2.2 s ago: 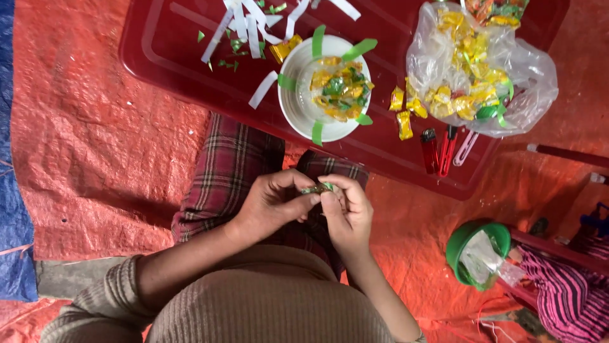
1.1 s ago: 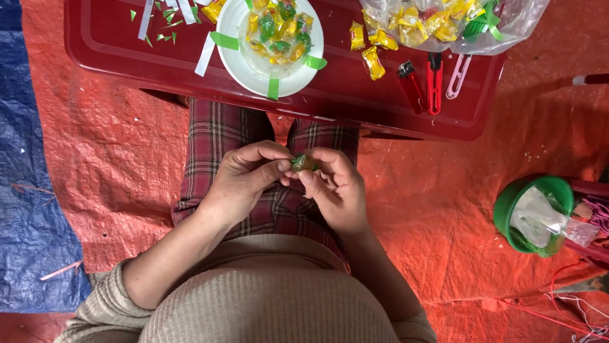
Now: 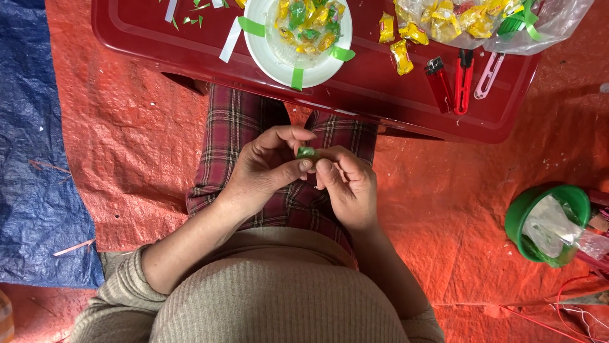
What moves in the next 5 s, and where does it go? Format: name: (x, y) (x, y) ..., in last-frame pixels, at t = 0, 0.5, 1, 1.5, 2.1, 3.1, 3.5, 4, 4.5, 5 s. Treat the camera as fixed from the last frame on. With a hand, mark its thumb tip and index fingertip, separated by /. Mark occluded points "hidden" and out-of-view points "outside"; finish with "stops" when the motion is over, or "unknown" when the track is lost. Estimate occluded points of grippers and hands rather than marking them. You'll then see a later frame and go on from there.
green wrapped candy: (307, 155) (314, 156) (309, 153) (308, 146) (302, 144) (308, 148) (299, 156) (301, 157) (310, 171) (307, 169)
left hand: (311, 164)/(310, 140) (307, 165)/(317, 141) (307, 161)/(310, 142) (305, 156)/(308, 138) (296, 143)/(296, 135) (300, 154)/(301, 137) (299, 157)/(296, 147) (298, 159)/(300, 150) (303, 167)/(306, 159) (304, 167)/(307, 158)
right hand: (321, 160)/(309, 155) (324, 158)/(315, 152) (309, 167)/(313, 144) (318, 153)/(309, 151) (301, 159)/(302, 141) (307, 161)/(310, 147) (303, 168)/(305, 144) (306, 158)/(306, 151) (316, 160)/(314, 161) (317, 171)/(316, 163)

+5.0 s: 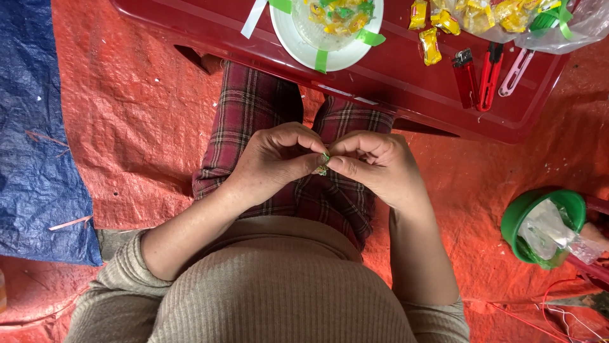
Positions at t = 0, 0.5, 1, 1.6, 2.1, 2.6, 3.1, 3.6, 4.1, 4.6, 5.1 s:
green wrapped candy: (323, 164) (331, 164) (329, 176) (330, 160) (328, 162) (330, 164) (328, 160) (327, 154) (326, 146) (325, 151) (326, 143)
left hand: (320, 161)/(324, 152) (319, 159)/(330, 148) (329, 164)/(333, 153) (320, 157)/(324, 151) (319, 155)/(324, 152) (322, 156)/(327, 155) (321, 153)/(326, 151) (319, 153)/(325, 148) (329, 160)/(331, 130) (328, 161)/(324, 128) (329, 156)/(323, 133)
right hand: (332, 166)/(332, 158) (337, 160)/(341, 154) (335, 169)/(337, 166) (335, 152)/(337, 158) (339, 157)/(336, 154) (341, 160)/(338, 155) (336, 151)/(335, 155) (334, 147)/(333, 151) (338, 142)/(341, 140) (334, 144)/(331, 142) (340, 142)/(333, 121)

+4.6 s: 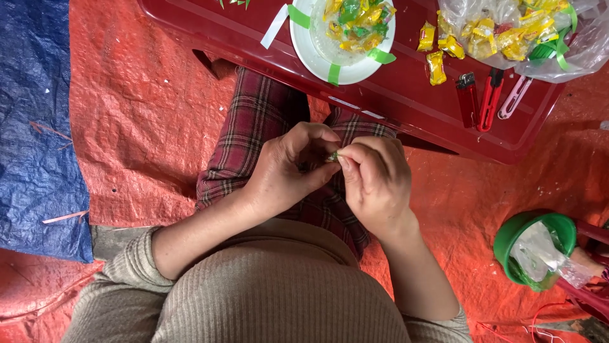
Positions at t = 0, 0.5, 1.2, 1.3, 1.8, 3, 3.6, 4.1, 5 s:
green wrapped candy: (333, 157) (332, 151) (332, 148) (331, 141) (324, 139) (283, 30) (294, 5) (299, 37) (308, 44)
left hand: (334, 167)/(333, 135) (334, 163)/(330, 141) (337, 162)/(335, 140) (335, 159)/(337, 133) (319, 140)/(330, 124) (287, 48)/(286, 12) (287, 33)/outside (300, 57)/(297, 26) (307, 63)/(307, 34)
right hand: (343, 151)/(340, 149) (348, 150)/(342, 129) (347, 142)/(349, 126) (359, 143)/(361, 116) (330, 155)/(343, 135) (362, 120)/(361, 107) (407, 86)/(423, 65) (386, 62)/(400, 32) (403, 21)/(388, 23)

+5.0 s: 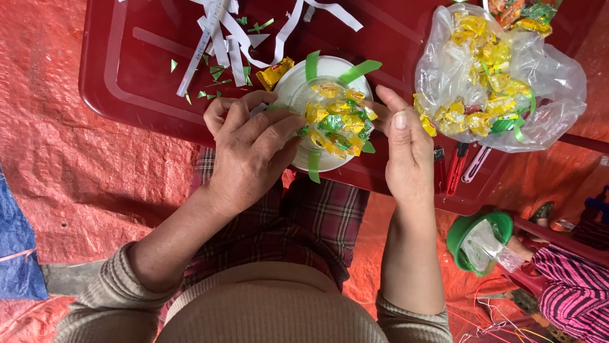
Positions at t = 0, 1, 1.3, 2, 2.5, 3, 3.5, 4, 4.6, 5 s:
left hand: (299, 136)/(302, 119) (300, 133)/(299, 123) (297, 134)/(300, 117) (300, 136)/(301, 107) (300, 135)/(298, 102) (298, 136)/(297, 100) (293, 137)/(295, 97) (296, 144)/(291, 89) (302, 182)/(296, 154) (343, 242)/(347, 220)
right hand: (401, 116)/(381, 93) (405, 112)/(383, 89) (405, 111)/(385, 87) (397, 112)/(388, 80) (401, 112)/(398, 78) (401, 118)/(397, 82) (412, 116)/(397, 75) (419, 107)/(398, 57) (448, 134)/(445, 121) (461, 167)/(467, 165)

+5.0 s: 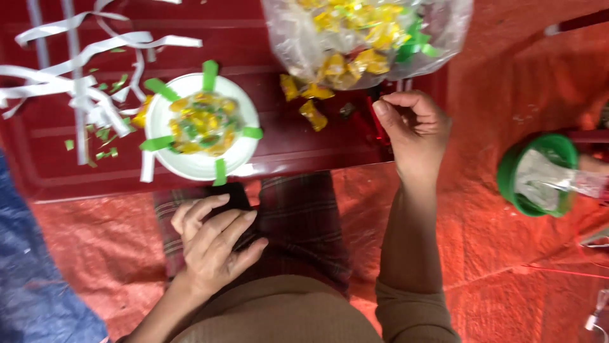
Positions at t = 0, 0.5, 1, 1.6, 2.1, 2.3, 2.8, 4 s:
green ribbon strip: (422, 42) (422, 42) (422, 42) (395, 26) (393, 36) (390, 37) (383, 45) (393, 40)
left hand: (271, 235)/(256, 213) (309, 234)/(308, 212) (305, 224)/(306, 204) (305, 222)/(308, 203) (306, 221)/(311, 205) (306, 222)/(311, 205) (306, 224)/(312, 209) (299, 220)/(300, 208)
right hand: (381, 107)/(387, 101) (366, 82)/(372, 56) (373, 78)/(383, 76) (388, 32)/(388, 12) (398, 38)/(402, 16) (404, 34)/(406, 19) (387, 30)/(388, 19) outside

